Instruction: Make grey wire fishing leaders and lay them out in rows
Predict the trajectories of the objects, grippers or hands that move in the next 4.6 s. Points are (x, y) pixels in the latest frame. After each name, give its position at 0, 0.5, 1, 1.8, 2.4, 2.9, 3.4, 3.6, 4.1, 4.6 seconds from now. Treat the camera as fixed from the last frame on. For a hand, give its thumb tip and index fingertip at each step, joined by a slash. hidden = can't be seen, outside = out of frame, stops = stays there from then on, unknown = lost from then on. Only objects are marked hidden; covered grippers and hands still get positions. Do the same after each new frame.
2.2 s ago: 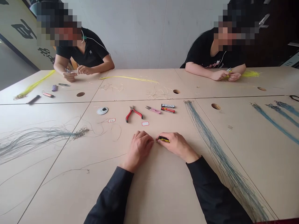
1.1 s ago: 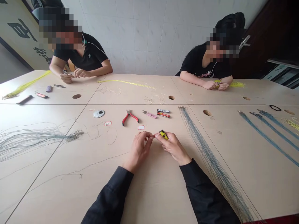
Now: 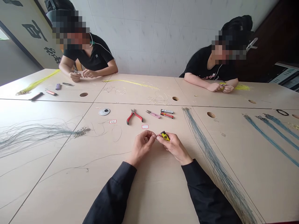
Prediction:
right hand: (157, 137)/(157, 139) (157, 137)/(157, 140) (157, 138)/(158, 141) (157, 136)/(157, 140) (157, 136)/(157, 140) (160, 132)/(158, 142) (161, 134)/(165, 145) (162, 132)/(163, 144) (166, 128)/(162, 139) (161, 132)/(165, 145)

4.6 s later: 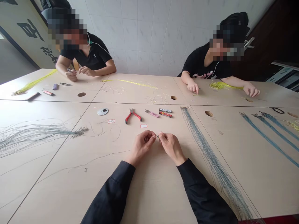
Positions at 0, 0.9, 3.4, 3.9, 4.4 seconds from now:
yellow and black lighter: (160, 138) (160, 136) (215, 108) (183, 116) (149, 124)
grey wire leader: (87, 163) (87, 162) (223, 152) hidden hidden
left hand: (156, 136)/(155, 139) (153, 137)/(153, 139) (154, 138)/(155, 143) (155, 140)/(157, 145) unknown
right hand: (159, 132)/(164, 144) (160, 131)/(160, 143) (203, 108)/(208, 112) unknown

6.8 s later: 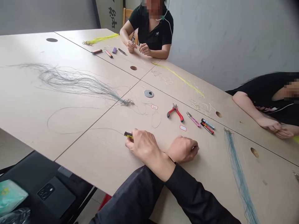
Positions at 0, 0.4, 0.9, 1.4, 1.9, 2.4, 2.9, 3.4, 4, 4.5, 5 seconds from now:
yellow and black lighter: (129, 136) (129, 134) (126, 134) (215, 131) (216, 146) (214, 148) (216, 149) (216, 149) (215, 149) stops
grey wire leader: (60, 133) (61, 133) (69, 132) (137, 136) (156, 139) (165, 142) (163, 142) (164, 141) (163, 141) stops
left hand: (196, 149)/(195, 153) (196, 148)/(194, 153) (196, 147)/(195, 153) (199, 147)/(196, 153) (202, 145)/(209, 142) (204, 148)/(204, 148) (205, 147)/(202, 148) (206, 148)/(202, 149) (206, 147)/(202, 148) (204, 144)/(200, 146) (204, 147)/(202, 146)
right hand: (129, 139)/(132, 139) (128, 139)/(132, 137) (124, 139)/(130, 134) (205, 126)/(210, 136) (210, 142)/(206, 149) (208, 144)/(205, 151) (209, 144)/(208, 153) (208, 144)/(209, 154) (208, 144)/(209, 153) stops

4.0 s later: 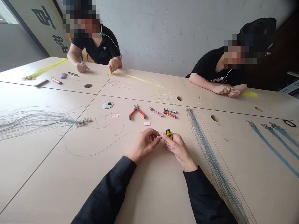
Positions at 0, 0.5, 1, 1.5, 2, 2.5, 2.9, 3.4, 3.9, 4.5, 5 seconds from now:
right hand: (161, 133)/(168, 141) (160, 134)/(167, 141) (161, 134)/(167, 141) (161, 133)/(167, 141) (160, 134)/(159, 137) (160, 134)/(159, 138) stops

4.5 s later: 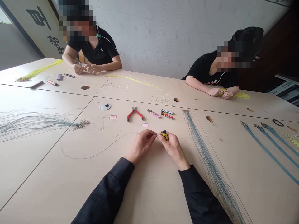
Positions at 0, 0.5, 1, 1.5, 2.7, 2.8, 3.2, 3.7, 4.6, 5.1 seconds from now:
yellow and black lighter: (165, 135) (165, 135) (166, 136) (163, 138) (164, 137) (163, 138) (161, 139) stops
right hand: (158, 135)/(158, 138) (158, 135)/(159, 139) (158, 135)/(160, 140) (164, 130)/(163, 144) (164, 130)/(165, 142) (164, 130)/(165, 142) (161, 133)/(164, 144) stops

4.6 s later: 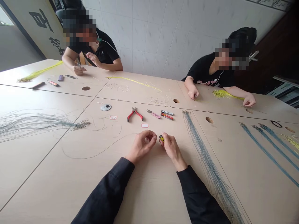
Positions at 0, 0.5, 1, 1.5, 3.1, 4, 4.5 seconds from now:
yellow and black lighter: (162, 141) (161, 140) (162, 141) (164, 136) outside (173, 107) (109, 135)
right hand: (162, 132)/(165, 144) (160, 133)/(164, 145) (161, 132)/(166, 144) (157, 134)/(158, 138) (246, 87)/(243, 92) (167, 110)/(167, 110) (106, 137)/(109, 137)

